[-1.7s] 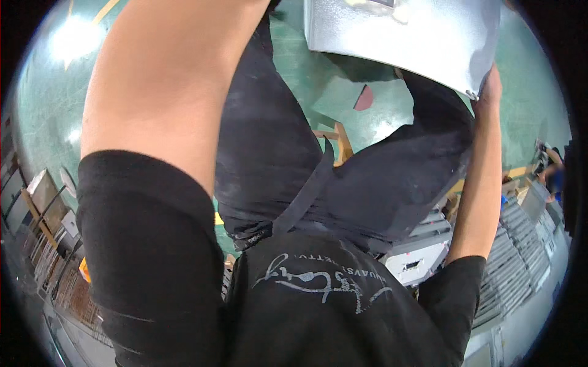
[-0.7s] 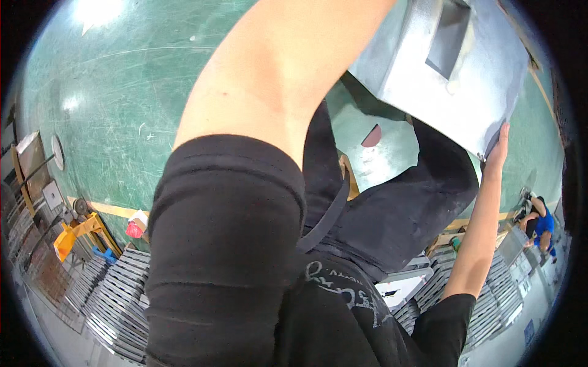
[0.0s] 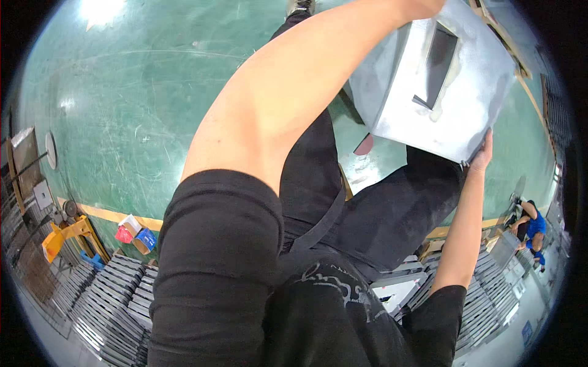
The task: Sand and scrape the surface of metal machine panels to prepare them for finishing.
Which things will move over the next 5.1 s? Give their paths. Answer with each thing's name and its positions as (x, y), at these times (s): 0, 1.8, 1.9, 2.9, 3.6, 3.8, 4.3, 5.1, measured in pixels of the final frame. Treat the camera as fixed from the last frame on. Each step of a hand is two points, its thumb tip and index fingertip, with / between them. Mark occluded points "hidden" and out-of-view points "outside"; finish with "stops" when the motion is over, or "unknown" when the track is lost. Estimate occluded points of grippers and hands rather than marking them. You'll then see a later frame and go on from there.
gray metal machine housing: (427, 83) (382, 60) (378, 57) (363, 34) (363, 25) (371, 20) (398, 15) (410, 11)
yellow-handled scraper knife: hidden hidden hidden hidden hidden (379, 42) (399, 17) hidden
right hand: (490, 129)/(479, 120) (421, 97)/(411, 96) (419, 96)/(408, 95) (367, 50)/(343, 61) (349, 36)/(341, 47) (359, 27)/(351, 34) outside/(373, 9) outside

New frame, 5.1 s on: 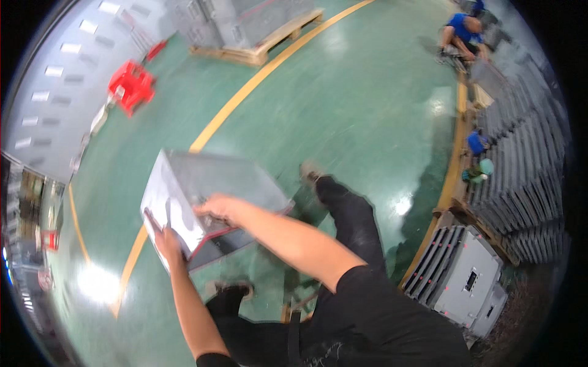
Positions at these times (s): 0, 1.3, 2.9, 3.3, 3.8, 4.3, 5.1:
gray metal machine housing: (207, 202) (207, 247) (220, 259) (210, 259) (203, 260) (213, 260) (235, 264)
yellow-handled scraper knife: hidden hidden hidden (250, 179) (234, 190) (236, 186) (232, 177)
right hand: (184, 220)/(192, 227) (260, 186)/(270, 188) (248, 181)/(260, 177) (239, 187)/(256, 180) (223, 202)/(242, 193) (225, 199)/(242, 189) (224, 192)/(239, 175)

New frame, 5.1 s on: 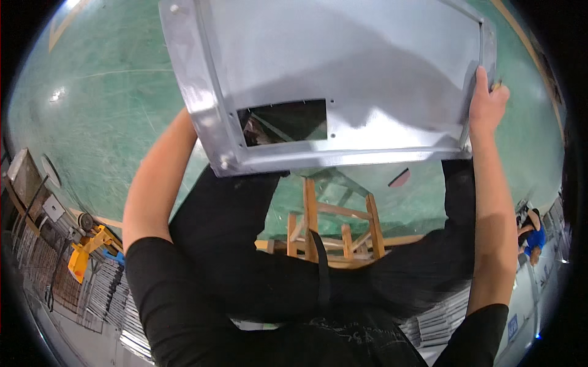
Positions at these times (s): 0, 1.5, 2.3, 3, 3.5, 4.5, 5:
gray metal machine housing: (335, 78) (371, 65) (379, 70) (376, 73) (362, 66) (352, 67) (345, 59)
yellow-handled scraper knife: (497, 86) (508, 65) hidden hidden (499, 78) hidden hidden
right hand: (476, 68)/(493, 87) (499, 62)/(491, 67) (483, 14)/(482, 15) (482, 18)/(483, 20) (491, 50)/(487, 55) (485, 14)/(478, 18) (469, 8)/(472, 7)

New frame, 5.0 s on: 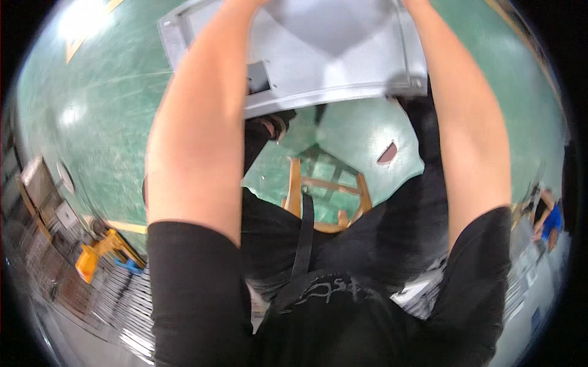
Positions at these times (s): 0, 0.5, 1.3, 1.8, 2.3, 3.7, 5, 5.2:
gray metal machine housing: (299, 46) (309, 67) (318, 111) (311, 114) (313, 119) (296, 113) stops
folded reddish sandpaper: hidden hidden (313, 61) (306, 124) (312, 138) (318, 178) (336, 166) (335, 165)
yellow-handled scraper knife: hidden hidden hidden hidden hidden (390, 78) (354, 79) (353, 78)
left hand: outside (298, 4)/outside (309, 83)/(290, 68) (306, 130)/(288, 112) (303, 152)/(288, 145) (294, 179)/(275, 169) (310, 176)/(282, 165) (312, 174)/(283, 164)
right hand: outside (425, 10)/(427, 16) (432, 75)/(425, 78) (411, 81)/(400, 81) (418, 96)/(404, 90) (389, 61)/(384, 66) (355, 80)/(352, 76) (355, 80)/(352, 76)

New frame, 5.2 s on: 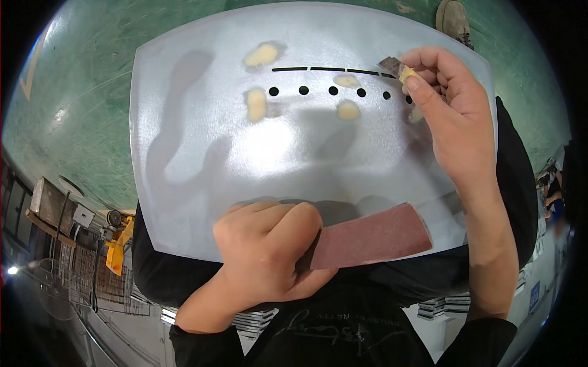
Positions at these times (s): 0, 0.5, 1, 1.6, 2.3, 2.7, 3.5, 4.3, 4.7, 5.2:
gray metal machine housing: (306, 136) (306, 138) (306, 137) (307, 154) (315, 148) (310, 133) (295, 141) (293, 140) (280, 136) (273, 136)
folded reddish sandpaper: (366, 239) (369, 239) (366, 238) (372, 235) (395, 238) (347, 215) (363, 201) (352, 182) (407, 249) (404, 292)
yellow-handled scraper knife: (406, 73) (426, 63) (455, 61) (457, 62) (459, 64) (448, 59) (438, 76) (434, 66) (425, 66) (393, 56)
left hand: (335, 244)/(296, 241) (337, 244)/(299, 240) (337, 241)/(297, 241) (322, 238)/(294, 233) (307, 239)/(300, 237) (321, 234)/(289, 228) (313, 233)/(292, 223) (307, 227)/(280, 223) (351, 249)/(328, 242) (363, 297)/(341, 273)
right hand: (409, 79)/(403, 67) (440, 74)/(424, 56) (489, 81)/(441, 20) (451, 36)/(443, 44) (446, 46)/(422, 44) (424, 49)/(413, 43) (408, 82)/(406, 67) (402, 64)/(405, 65) (389, 60)/(384, 47) (347, 64)/(350, 50)

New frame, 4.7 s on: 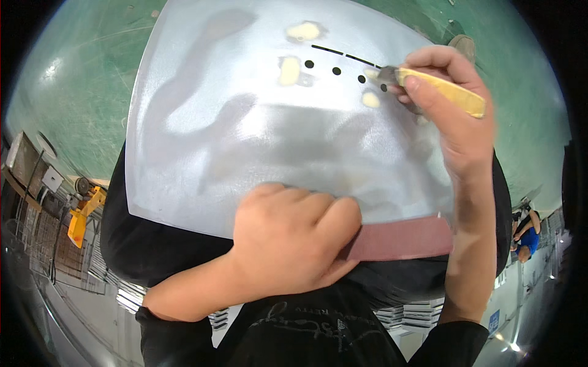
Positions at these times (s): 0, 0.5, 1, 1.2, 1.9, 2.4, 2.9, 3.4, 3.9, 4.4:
gray metal machine housing: (294, 119) (282, 120) (286, 126) (279, 119) (265, 141) (252, 138) (276, 111) (306, 109) (331, 110) (340, 103)
folded reddish sandpaper: (397, 240) (395, 279) (386, 294) (382, 302) (394, 242) (357, 232) (377, 237) (389, 210) (358, 159) (353, 142)
yellow-handled scraper knife: (435, 88) (413, 74) (427, 122) (417, 116) (375, 84) (359, 107) outside outside hidden hidden
left hand: (342, 238)/(325, 226) (352, 285)/(334, 258) (344, 310)/(324, 295) (351, 299)/(328, 282) (355, 296)/(367, 255) (346, 288)/(365, 236) (346, 278)/(362, 248) (326, 260)/(348, 224) (325, 168)/(347, 139) (340, 152)/(323, 132)
right hand: (408, 76)/(404, 65) (372, 71)/(376, 60) (391, 120)/(397, 108) (380, 116)/(382, 102) (345, 107)/(358, 83) (343, 96)/(328, 84) outside outside (482, 90)/(478, 93) (471, 97)/(461, 95)

